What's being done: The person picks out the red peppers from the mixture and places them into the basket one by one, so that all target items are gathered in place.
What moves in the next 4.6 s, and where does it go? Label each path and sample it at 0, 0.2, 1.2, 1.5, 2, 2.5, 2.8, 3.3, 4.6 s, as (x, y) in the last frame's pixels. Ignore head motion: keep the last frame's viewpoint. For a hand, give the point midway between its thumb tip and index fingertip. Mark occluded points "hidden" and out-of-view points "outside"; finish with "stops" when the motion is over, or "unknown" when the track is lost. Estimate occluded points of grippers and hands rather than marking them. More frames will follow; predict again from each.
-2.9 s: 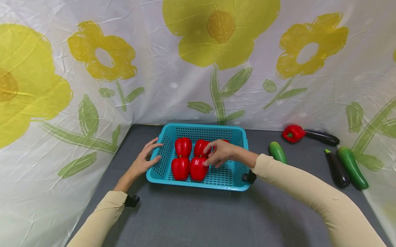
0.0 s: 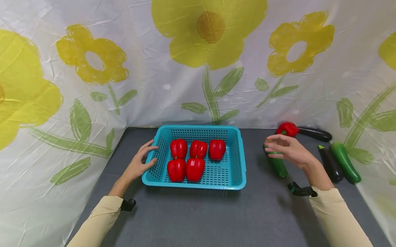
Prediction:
red bell pepper: (288, 130) (288, 130) (288, 130) (288, 130) (288, 131) (288, 131) (285, 132) (286, 131) (278, 126)
right hand: (262, 142) (269, 142) (286, 131) (284, 127) (281, 128) (281, 128) (280, 128) (280, 127) (273, 127)

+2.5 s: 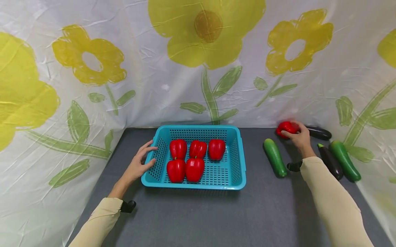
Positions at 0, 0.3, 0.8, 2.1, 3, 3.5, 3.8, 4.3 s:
red bell pepper: (287, 130) (285, 131) (285, 130) (277, 126) (272, 133) (260, 136) (255, 139) (249, 142)
right hand: (280, 127) (280, 127) (280, 126) (273, 126) (266, 134) (256, 137) (252, 139) (249, 136)

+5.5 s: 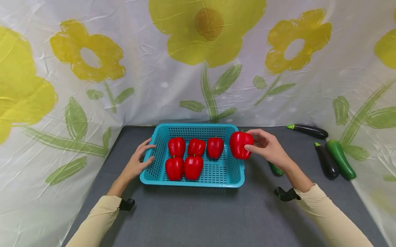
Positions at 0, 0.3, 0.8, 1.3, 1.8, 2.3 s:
red bell pepper: (241, 145) (237, 148) (228, 153) (221, 160) (220, 163) (214, 168)
right hand: (241, 140) (236, 142) (225, 148) (218, 154) (217, 156) (220, 155)

